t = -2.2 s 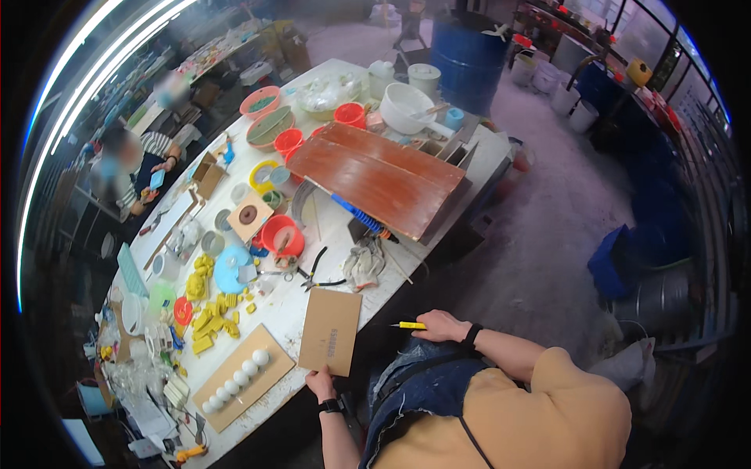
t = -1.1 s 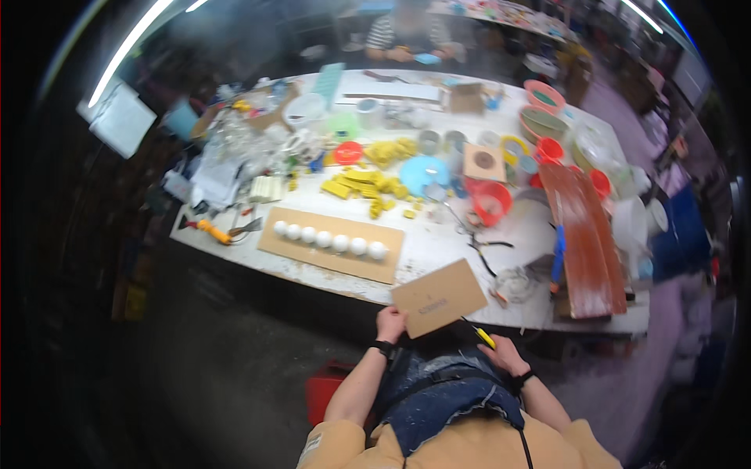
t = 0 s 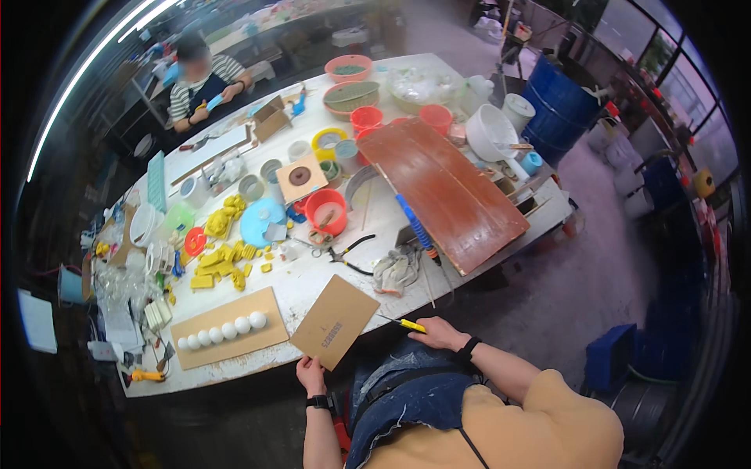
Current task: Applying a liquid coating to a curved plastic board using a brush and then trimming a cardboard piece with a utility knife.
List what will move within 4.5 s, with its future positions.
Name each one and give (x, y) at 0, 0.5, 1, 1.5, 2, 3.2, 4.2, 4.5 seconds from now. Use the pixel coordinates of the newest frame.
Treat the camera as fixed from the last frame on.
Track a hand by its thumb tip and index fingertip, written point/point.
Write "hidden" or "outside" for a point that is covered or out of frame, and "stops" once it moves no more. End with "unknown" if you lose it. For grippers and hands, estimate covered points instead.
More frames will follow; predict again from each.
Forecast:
yellow utility knife: (406, 324) (422, 315) (428, 311) (477, 293) (492, 271) (497, 262) (502, 261) (532, 280)
long red-brown board: (439, 195) (439, 195) (439, 195) (439, 195) (444, 188) (436, 175) (443, 182) (461, 180)
left hand: (315, 355)/(310, 354) (319, 356)/(313, 356) (325, 358)/(321, 358) (322, 359)/(320, 358) (324, 355)/(326, 355) (295, 321)/(289, 318) (352, 349)/(331, 321) (349, 350)/(329, 323)
right hand: (410, 335)/(421, 331) (418, 326)/(429, 323) (419, 325)/(431, 324) (468, 283)/(458, 288) (484, 262)/(473, 265) (486, 255)/(480, 256) (492, 252)/(492, 252) (527, 268)/(526, 268)

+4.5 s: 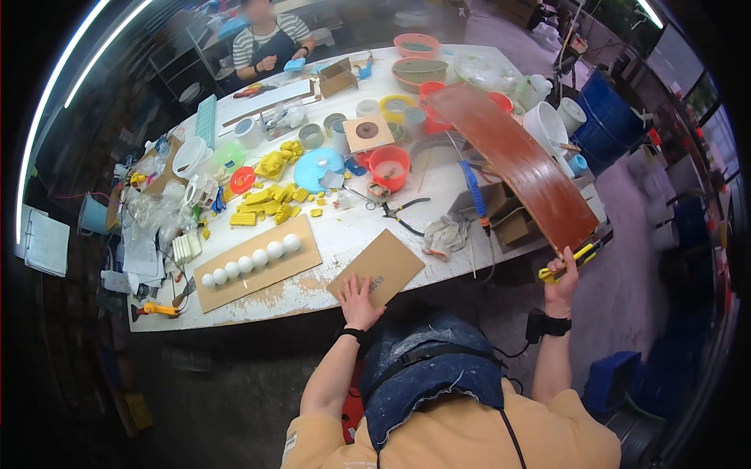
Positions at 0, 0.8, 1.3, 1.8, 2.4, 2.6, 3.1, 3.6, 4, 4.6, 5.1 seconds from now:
small printed cardboard piece: (377, 271) (352, 293) (345, 294) (347, 298) (339, 300) stops
yellow utility knife: (570, 261) (533, 342) (480, 347) (469, 360) (484, 355) (488, 353) (468, 354) (459, 351) (454, 352) stops
long red-brown board: (520, 159) (436, 280) (415, 296) (412, 302) (409, 295) (415, 294) (401, 303) (397, 300) (396, 299) (395, 301) (392, 294)
left hand: (382, 308)/(368, 278) (366, 313)/(353, 280) (363, 312)/(341, 276) (363, 314)/(346, 271) (360, 283)/(339, 269) (361, 274)/(366, 280) (347, 287)/(353, 292) (346, 279)/(352, 285) (345, 279)/(349, 283) (355, 282)/(346, 282) (346, 276)/(332, 270)
right hand: (568, 249)/(567, 250) (523, 346)/(522, 342) (470, 359)/(471, 361) (457, 368)/(460, 368) (474, 358)/(470, 358) (477, 359)/(475, 358) (454, 365)/(459, 368) (444, 361)/(449, 364) (441, 362)/(446, 364) stops

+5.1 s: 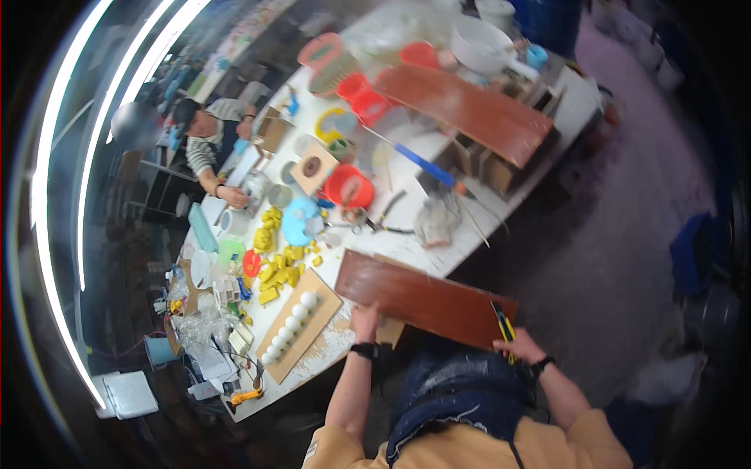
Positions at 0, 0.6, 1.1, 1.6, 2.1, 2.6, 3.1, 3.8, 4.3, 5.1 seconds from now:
yellow utility knife: (505, 328) (510, 323) (505, 323) (506, 326) (505, 329) (525, 329) (459, 247) (396, 260) (393, 262) (403, 266)
left hand: (376, 303)/(364, 302) (401, 315)/(375, 302) (396, 311)/(366, 300) (401, 297)/(365, 279) (403, 298)/(368, 280) (407, 298)/(371, 280) (411, 298)/(373, 280) (414, 299)/(375, 282) unknown
right hand: (494, 345)/(500, 345) (501, 340)/(505, 338) (498, 340)/(505, 339) (498, 343)/(507, 343) (497, 345)/(505, 345) (518, 335)/(523, 341) (471, 259)/(470, 248) (403, 266)/(405, 260) (403, 269)/(395, 258) (415, 272)/(406, 260)

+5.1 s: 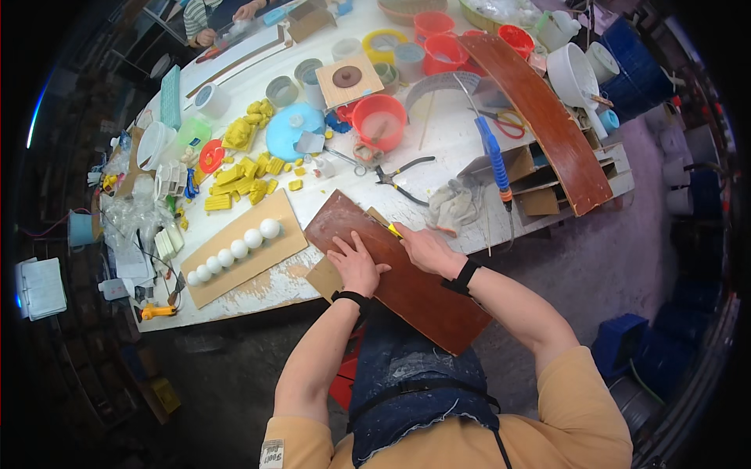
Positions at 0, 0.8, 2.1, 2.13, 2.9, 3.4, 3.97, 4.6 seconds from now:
small printed cardboard piece: (325, 278) (325, 278) (325, 278) (325, 278) (325, 278) (325, 278) (348, 267) (354, 259)
yellow utility knife: (393, 230) (439, 267) (394, 232) (399, 235) (509, 310) (490, 320) (532, 304) (636, 277)
long red-brown board: (395, 272) (394, 271) hidden hidden (400, 270) (404, 272) (429, 274) (574, 156)
right hand: (405, 242)/(398, 225) (451, 281)/(444, 260) (405, 247)/(400, 229) (409, 249)/(404, 231) (493, 319)/(497, 324) (477, 321)/(480, 336) (511, 314)/(515, 301) (624, 273)/(615, 252)

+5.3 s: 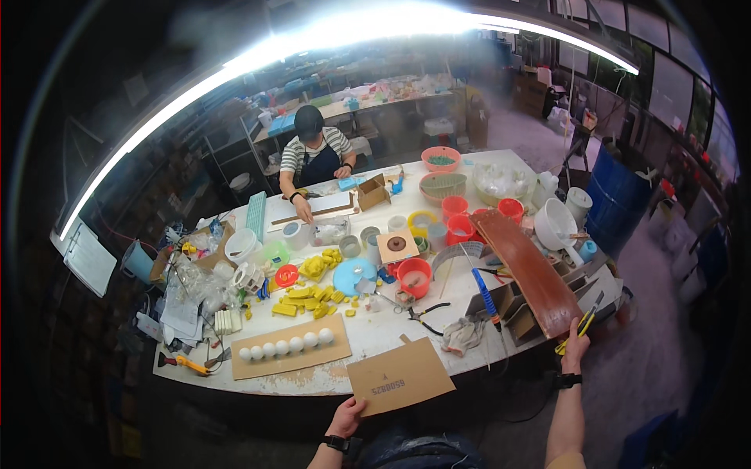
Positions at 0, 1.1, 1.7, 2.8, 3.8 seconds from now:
small printed cardboard piece: (399, 376) (410, 411) (398, 396) (393, 372) (374, 373)
yellow utility knife: (581, 328) (451, 377) (438, 347) (451, 357) (417, 359)
thin cardboard strip: (406, 340) (406, 340) (406, 340) (406, 340) (411, 357)
left hand: (363, 399)/(368, 395) (397, 397)/(382, 370) (389, 375)/(382, 371) (374, 361)/(373, 357) (357, 394)/(362, 385)
right hand: (576, 318)/(570, 324) (437, 394)/(437, 390) (425, 367)/(423, 369) (438, 365)/(433, 372) (419, 374)/(423, 371)

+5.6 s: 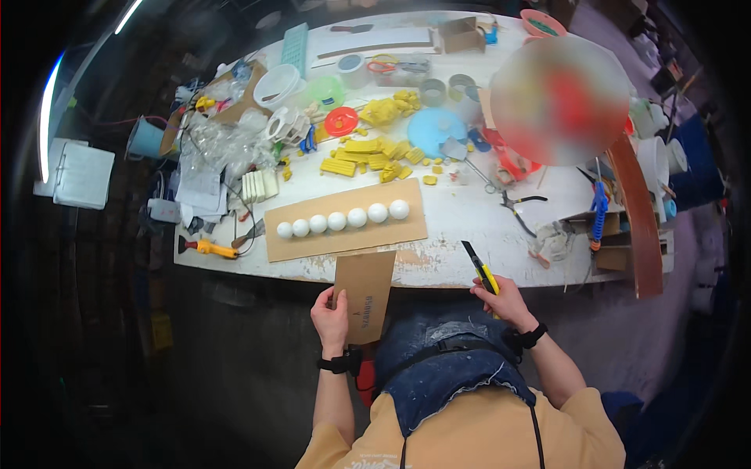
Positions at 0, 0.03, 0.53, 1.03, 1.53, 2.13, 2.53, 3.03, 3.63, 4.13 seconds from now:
small printed cardboard piece: (364, 295) (358, 297) (269, 296) (270, 251) (273, 244) (274, 242) (275, 242) (275, 250) (363, 243) (476, 268)
yellow utility knife: (483, 272) (477, 271) (405, 263) (333, 255) (323, 261) (321, 264) (322, 263) (326, 264) (487, 259) (629, 335)
left hand: (342, 291)/(338, 287) (336, 294)/(332, 290) (256, 296)/(252, 296) (266, 262)/(262, 258) (271, 255)/(268, 253) (273, 255)/(270, 251) (274, 255)/(271, 253) (270, 254)/(269, 255) (337, 241)/(336, 239) (480, 250)/(477, 242)
right hand: (478, 289)/(476, 285) (472, 287)/(470, 283) (408, 281)/(409, 279) (336, 269)/(341, 267) (326, 272)/(330, 266) (325, 275)/(328, 268) (327, 275)/(330, 267) (331, 274)/(336, 267) (467, 265)/(464, 273) (635, 324)/(627, 317)

